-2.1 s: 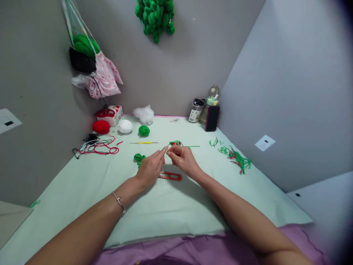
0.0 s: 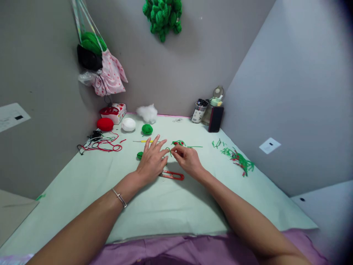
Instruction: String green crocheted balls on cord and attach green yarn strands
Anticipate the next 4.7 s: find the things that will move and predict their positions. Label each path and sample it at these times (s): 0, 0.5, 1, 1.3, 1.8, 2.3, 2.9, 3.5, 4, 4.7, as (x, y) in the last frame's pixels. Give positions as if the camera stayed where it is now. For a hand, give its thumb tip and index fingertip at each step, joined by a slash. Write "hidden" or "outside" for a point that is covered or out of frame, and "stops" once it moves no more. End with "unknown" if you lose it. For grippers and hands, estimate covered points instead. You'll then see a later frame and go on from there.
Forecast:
small red and green crocheted piece with green yarn tail: hidden (164, 162) (163, 163) (163, 163) (165, 159) (165, 160) (172, 161) (177, 155) (174, 156) (174, 157)
left hand: (166, 155)/(170, 152) (166, 151)/(165, 152) (164, 152)/(162, 155) (162, 151)/(160, 154) (168, 151)/(167, 154) (168, 151)/(165, 154) (168, 149)/(165, 152) (163, 146)/(160, 149) (168, 147)/(164, 150) (167, 148)/(163, 149)
right hand: (173, 152)/(171, 154) (172, 154)/(170, 157) (174, 152)/(172, 156) (173, 153)/(171, 155) (172, 152)/(171, 155) (171, 151)/(171, 155) (170, 157)/(165, 150) (174, 149)/(174, 151) (171, 151)/(171, 150) (170, 152)/(173, 155)

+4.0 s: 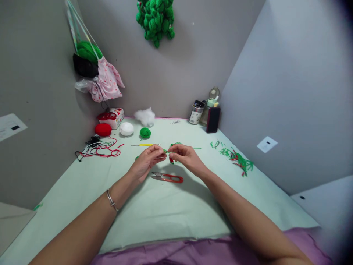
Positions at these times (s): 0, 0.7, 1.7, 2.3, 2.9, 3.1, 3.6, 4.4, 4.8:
left hand: (165, 150)/(161, 154) (165, 151)/(161, 153) (168, 155)/(165, 158) (168, 152)/(165, 156) (165, 149)/(161, 151) (164, 148)/(160, 151) (157, 145)/(153, 144) (167, 157)/(165, 161) (168, 153)/(165, 157)
right hand: (169, 155)/(168, 153) (168, 155)/(171, 158) (169, 155)/(171, 158) (170, 152)/(171, 155) (172, 153)/(171, 155) (172, 152)/(171, 155) (169, 154)/(169, 158) (178, 147)/(174, 149) (170, 156)/(167, 151)

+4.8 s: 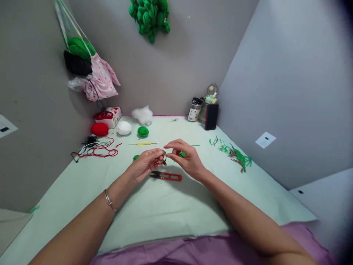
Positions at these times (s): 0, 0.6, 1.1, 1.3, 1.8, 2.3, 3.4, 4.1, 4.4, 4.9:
small red and green crocheted piece with green yarn tail: (164, 163) (162, 165) (161, 167) (163, 168) (165, 169) (165, 170) (159, 168) (160, 160) hidden hidden
left hand: (165, 152)/(163, 156) (165, 153)/(164, 154) (165, 152)/(164, 153) (167, 155)/(168, 156) (170, 156)/(168, 156) (165, 148)/(166, 159) (168, 154)/(165, 158) (164, 148)/(166, 158) (159, 147)/(164, 146) (163, 155)/(170, 144)
right hand: (168, 154)/(165, 150) (171, 155)/(164, 154) (169, 154)/(167, 155) (171, 151)/(170, 154) (171, 150)/(172, 153) (169, 151)/(172, 154) (175, 146)/(176, 149) (163, 158)/(166, 162) (166, 154)/(168, 157) (169, 150)/(169, 156)

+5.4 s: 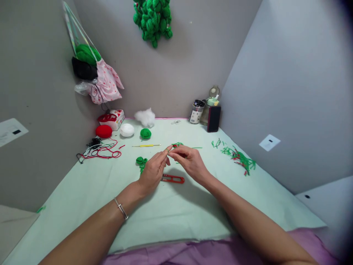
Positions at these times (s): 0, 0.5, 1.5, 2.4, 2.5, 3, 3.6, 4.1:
left hand: (166, 158)/(173, 145) (166, 158)/(172, 145) (166, 159)/(174, 148) (165, 160)/(171, 152) (165, 160)/(171, 153) (165, 161)/(170, 155) (162, 157)/(166, 156) (166, 155)/(165, 157)

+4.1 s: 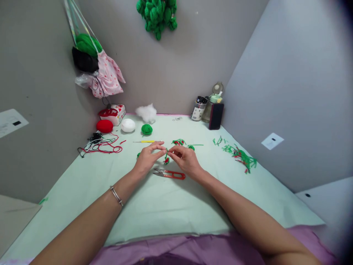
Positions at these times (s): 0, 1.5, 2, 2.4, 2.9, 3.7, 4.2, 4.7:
small red and green crocheted piece with green yarn tail: (167, 160) (176, 149) (170, 154) (172, 158) (174, 164) (173, 162) (168, 168) (172, 156)
thin sewing needle: hidden hidden hidden (181, 141) (186, 137) (174, 145) (176, 143) (177, 141)
left hand: (167, 150)/(166, 152) (172, 155)/(173, 152) (172, 154)/(168, 148) (174, 157)/(170, 158) (175, 164)/(172, 164) (171, 152)/(172, 156) (169, 151)/(167, 152) unknown
right hand: (169, 153)/(170, 157) (177, 143)/(178, 146) (173, 147)/(175, 151) (181, 139)/(183, 144) (188, 134)/(191, 139) (173, 146)/(178, 151) (177, 142)/(178, 149) (179, 140)/(178, 143)

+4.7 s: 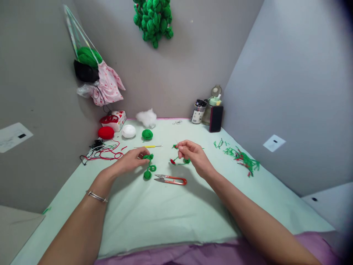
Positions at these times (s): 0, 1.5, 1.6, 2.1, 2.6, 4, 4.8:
small red and green crocheted piece with green yarn tail: (172, 162) (188, 167) (180, 168) (182, 169) (179, 177) (187, 169) (186, 175)
green crocheted cord with balls: hidden (171, 171) (170, 168) (175, 169) (166, 155) (168, 167) (168, 166)
right hand: (179, 146)/(178, 149) (178, 149)/(181, 152) (178, 148)/(181, 152) (179, 147)/(180, 150) (174, 160)/(174, 162) (182, 152)/(182, 155) (179, 155)/(179, 156)

